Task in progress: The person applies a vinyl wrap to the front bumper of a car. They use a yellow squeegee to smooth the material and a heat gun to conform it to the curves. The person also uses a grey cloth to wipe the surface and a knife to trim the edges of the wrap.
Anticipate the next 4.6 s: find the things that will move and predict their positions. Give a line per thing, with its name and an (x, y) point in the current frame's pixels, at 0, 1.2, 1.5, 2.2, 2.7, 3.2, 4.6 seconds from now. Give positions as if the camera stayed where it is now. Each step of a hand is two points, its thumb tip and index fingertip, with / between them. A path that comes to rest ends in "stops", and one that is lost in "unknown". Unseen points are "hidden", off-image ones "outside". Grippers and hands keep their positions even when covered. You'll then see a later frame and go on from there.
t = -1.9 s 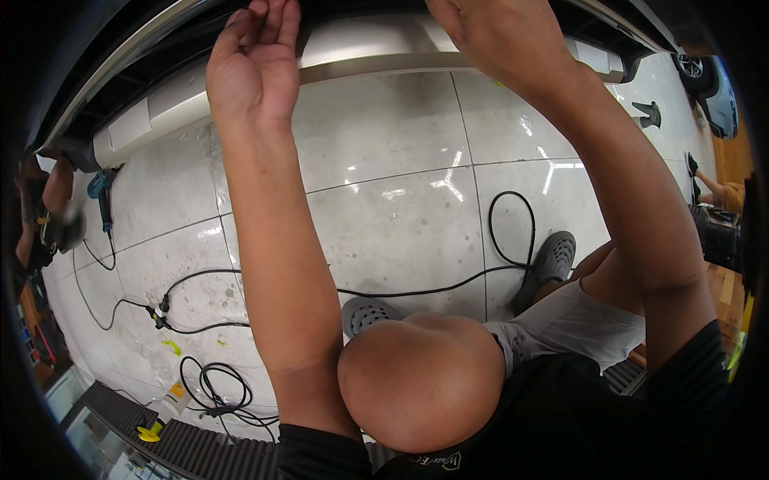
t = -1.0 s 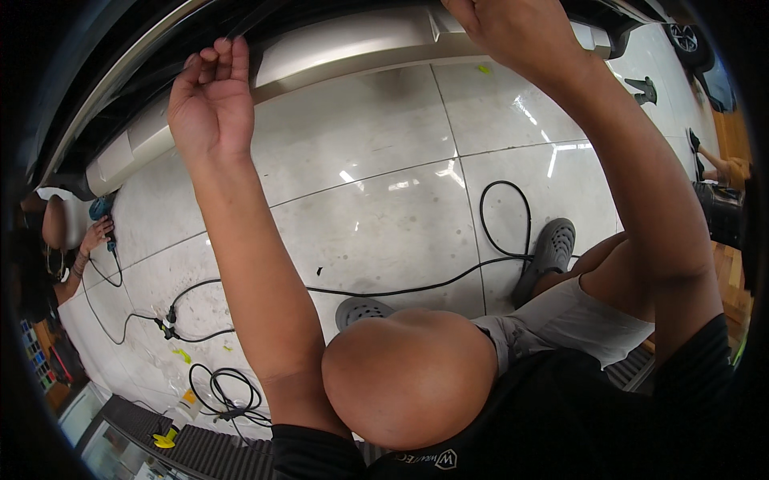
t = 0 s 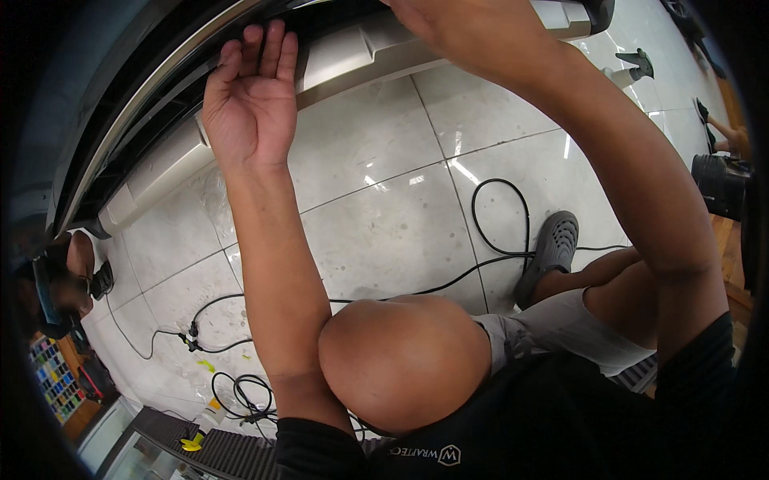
clear wrap film strip: (223, 58) (231, 87) (232, 94) (229, 113) (233, 120) (232, 125) outside
left hand: (227, 58)/(228, 49) (243, 82)/(243, 78) (248, 92)/(249, 89) (246, 113)/(248, 109) (245, 124)/(247, 120) (241, 130)/(246, 126) outside
right hand: outside outside outside outside outside outside (594, 9)/outside

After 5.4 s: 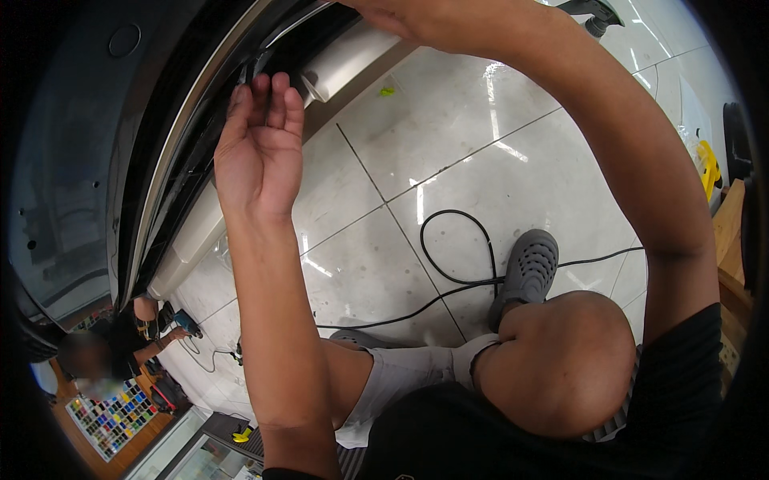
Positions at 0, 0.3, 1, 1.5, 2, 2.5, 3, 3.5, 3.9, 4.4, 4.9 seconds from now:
clear wrap film strip: (249, 74) (253, 80) (258, 89) (275, 95) (280, 100) (282, 103) (284, 107) (277, 163) (255, 304) (221, 289) (189, 271)
black and yellow utility knife: hidden hidden hidden hidden hidden hidden hidden hidden (468, 120) (298, 342) (268, 351)
left hand: (239, 94)/(249, 86) (246, 102)/(259, 91) (253, 107)/(263, 100) (261, 113)/(270, 106) (263, 120)/(274, 112) (266, 123)/(278, 112) (267, 127)/(279, 121) (275, 167)/(283, 161) (258, 313)/(242, 301) (197, 273)/(196, 255) (177, 259)/(178, 255)
right hand: (367, 5)/outside outside outside outside outside outside outside outside (486, 120)/(472, 99) (299, 357)/(334, 361) (291, 381)/(288, 368)

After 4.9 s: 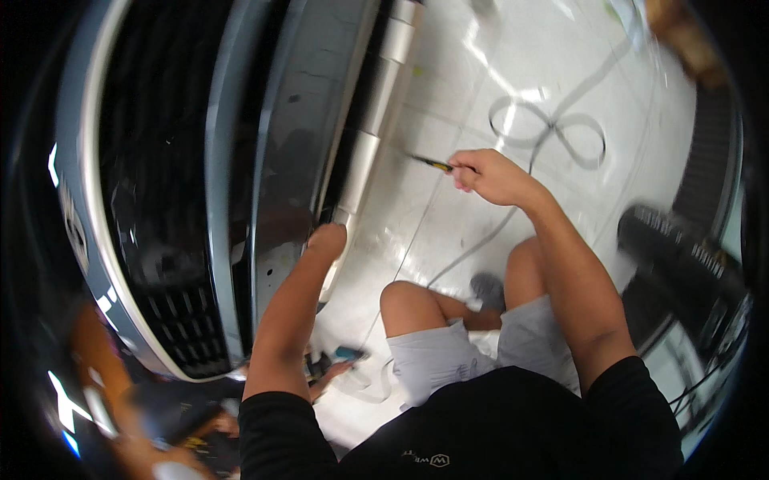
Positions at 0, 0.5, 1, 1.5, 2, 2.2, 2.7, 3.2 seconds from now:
clear wrap film strip: (351, 243) (320, 243) (330, 229) stops
black and yellow utility knife: (440, 164) (379, 281) (311, 258) stops
left hand: (337, 236)/(336, 237) (336, 227)/(332, 227) (337, 216)/(334, 217) (338, 214)/(336, 214) (341, 214)/(339, 214) stops
right hand: (462, 175)/(457, 179) (381, 292)/(379, 287) (309, 280)/(314, 265) stops

